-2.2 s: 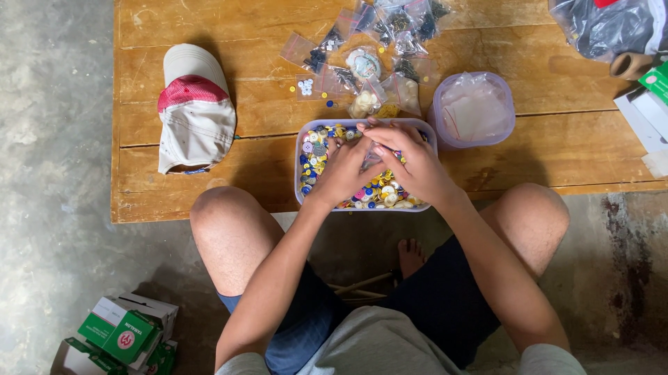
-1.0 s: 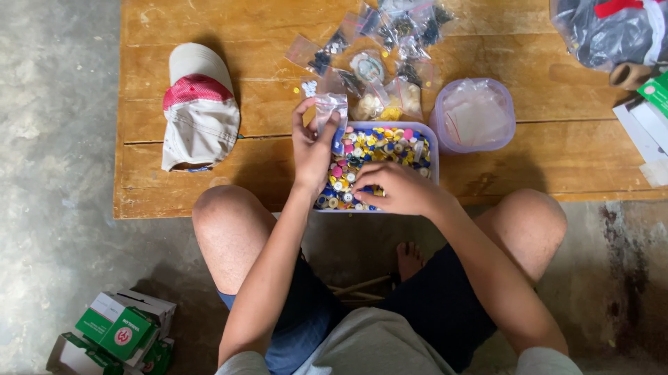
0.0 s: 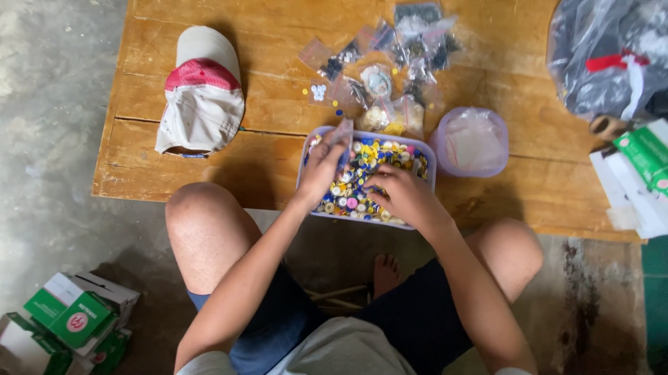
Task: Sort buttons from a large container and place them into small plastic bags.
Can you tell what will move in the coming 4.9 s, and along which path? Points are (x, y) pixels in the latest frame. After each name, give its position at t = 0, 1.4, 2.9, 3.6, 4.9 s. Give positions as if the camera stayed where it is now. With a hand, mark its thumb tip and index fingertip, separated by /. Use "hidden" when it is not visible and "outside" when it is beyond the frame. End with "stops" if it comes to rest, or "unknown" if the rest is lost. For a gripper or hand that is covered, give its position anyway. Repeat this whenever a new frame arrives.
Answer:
small clear zip bag: (341, 140) (362, 155) (358, 180) (364, 175) (367, 161)
left hand: (343, 140)/(351, 136) (368, 173)/(363, 152) (363, 195)/(363, 185) (368, 188)/(372, 173) (383, 174)/(382, 170)
right hand: (369, 194)/(368, 188) (369, 202)/(372, 189) (368, 209)/(369, 193) (393, 188)/(379, 180) (387, 176)/(382, 164)

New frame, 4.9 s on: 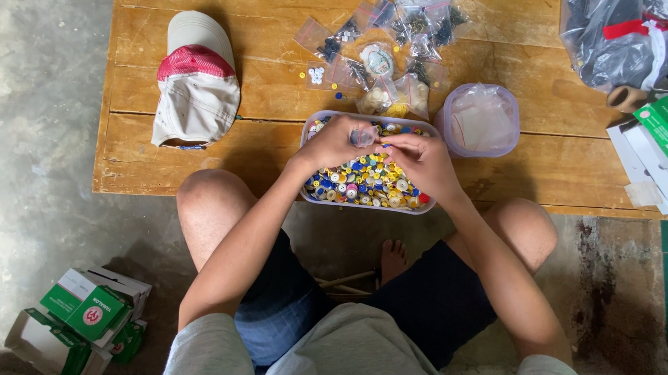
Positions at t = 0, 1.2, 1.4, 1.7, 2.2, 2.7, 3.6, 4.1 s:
small clear zip bag: (363, 136) (361, 151) (360, 162) (359, 162) (361, 138) (368, 135) (362, 127) (363, 123)
left hand: (380, 150)/(379, 146) (350, 159)/(369, 152) (356, 176)/(367, 163) (351, 169)/(360, 157) (366, 154)/(373, 143) (383, 146)/(385, 145) (388, 142)/(389, 131) (391, 148)/(389, 131)
right hand: (385, 152)/(380, 140) (403, 152)/(394, 148) (392, 164)/(390, 158) (389, 168)/(390, 161) (391, 158)/(390, 147) (389, 151)/(393, 139) (393, 141)/(393, 131) (397, 143)/(394, 133)

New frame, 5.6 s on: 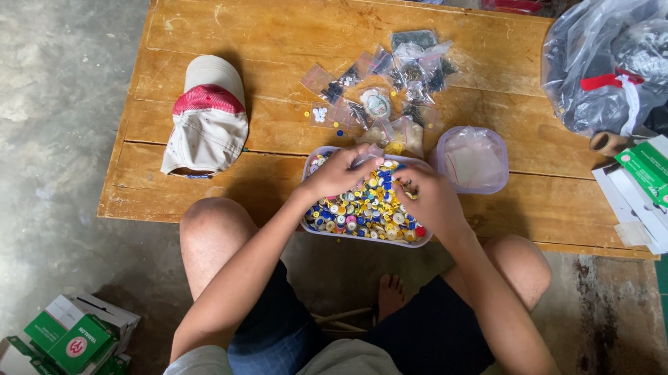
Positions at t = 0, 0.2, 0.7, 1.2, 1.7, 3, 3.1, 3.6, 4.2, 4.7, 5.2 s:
small clear zip bag: (368, 155) (360, 162) (371, 179) (364, 169) (366, 170) (355, 151) (360, 158) (366, 167) (361, 164) (374, 179) (372, 176)
small blue buttons: hidden hidden (382, 185) (386, 173) (386, 174) hidden hidden (386, 175) (391, 170) (385, 176) hidden
left hand: (377, 163)/(378, 162) (376, 166)/(369, 164) (377, 189)/(379, 183) (379, 175)/(387, 170) (385, 180)/(391, 170) (379, 156)/(371, 159) (387, 165)/(376, 160) (382, 177)/(386, 170) (379, 168)/(384, 160) (389, 195)/(382, 183) (387, 189)/(383, 176)
right hand: (393, 184)/(394, 176) (387, 195)/(385, 186) (385, 187)/(385, 184) (387, 185)/(387, 177) (394, 176)/(394, 169) (382, 189)/(380, 175) (385, 189)/(382, 174) (384, 183)/(385, 175) (387, 175)/(389, 164) (385, 179)/(385, 169) (386, 180)/(385, 173)

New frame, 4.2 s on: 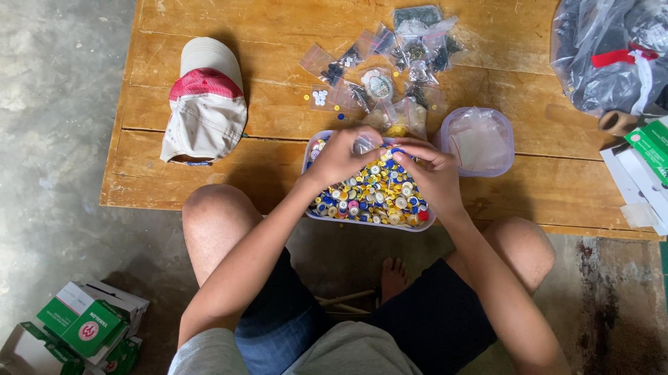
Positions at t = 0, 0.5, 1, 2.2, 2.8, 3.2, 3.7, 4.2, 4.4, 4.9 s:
small clear zip bag: (364, 146) (377, 161) (376, 158) (364, 131) (386, 167) (387, 169) (373, 152) (372, 157) (373, 182) (375, 194)
left hand: (383, 149)/(388, 141) (393, 177)/(386, 165) (391, 172)/(387, 158) (382, 135)/(374, 132) (373, 171)/(391, 161) (371, 171)/(382, 166) (377, 161)/(385, 153) (371, 165)/(385, 156) (362, 184)/(381, 181) (362, 194)/(378, 190)
right hand: (391, 156)/(394, 145) (389, 161)/(389, 151) (390, 162)/(389, 155) (391, 182)/(391, 175) (407, 160)/(403, 153) (406, 162)/(400, 156) (403, 161)/(394, 158) (397, 170)/(395, 174) (392, 167)/(388, 159) (396, 171)/(395, 164)

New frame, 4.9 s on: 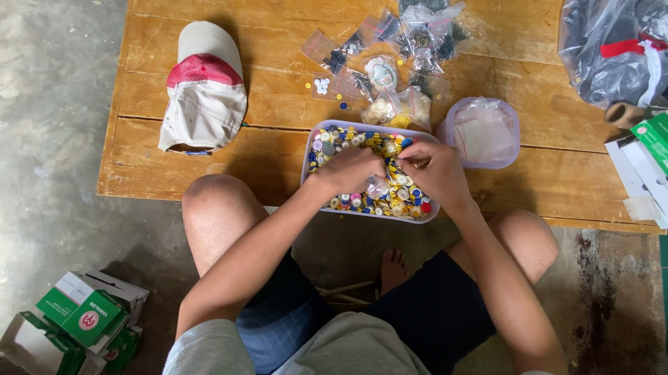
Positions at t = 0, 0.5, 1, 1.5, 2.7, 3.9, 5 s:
small clear zip bag: (377, 186) (367, 138) (359, 130) (371, 148) (380, 171) (380, 169) (375, 148)
small blue buttons: hidden (398, 160) (404, 157) hidden hidden hidden (422, 149)
left hand: (364, 186)/(381, 182) (372, 146)/(381, 143) (365, 141)/(372, 135) (352, 142)/(365, 145) (367, 169)/(385, 171) (372, 167)/(389, 167) (386, 159)/(389, 155)
right hand: (399, 163)/(398, 156) (394, 153)/(396, 149) (393, 165)/(396, 150) (419, 151)/(404, 156) (401, 171)/(401, 166) (417, 195)/(419, 186) (423, 153)/(422, 148)

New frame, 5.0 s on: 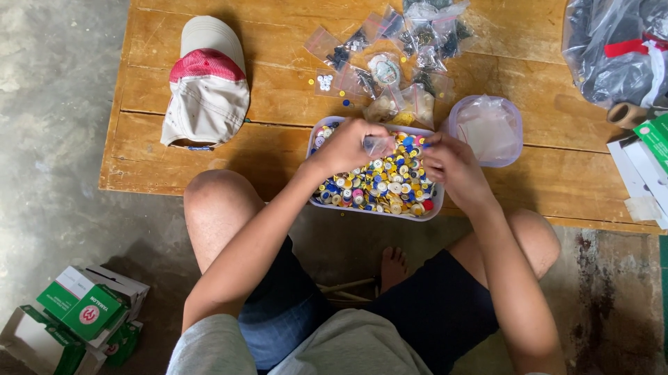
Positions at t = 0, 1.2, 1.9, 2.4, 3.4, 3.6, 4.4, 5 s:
small clear zip bag: (379, 146) (384, 188) (378, 143) (376, 143) (381, 147) (365, 145) (365, 169) (372, 147)
small blue buttons: (426, 147) hidden hidden (414, 158) (411, 166) (417, 170) hidden hidden
left hand: (390, 157)/(393, 152) (376, 191)/(390, 181) (390, 155)/(395, 150) (398, 152)/(403, 146) (389, 155)/(394, 152) (357, 150)/(377, 144) (357, 174)/(372, 167) (376, 152)/(394, 149)
right hand: (426, 151)/(426, 146) (413, 199)/(416, 189) (414, 156)/(406, 149) (417, 152)/(412, 155) (408, 146)/(398, 150) (411, 159)/(392, 144) (382, 179)/(379, 167) (412, 158)/(405, 162)

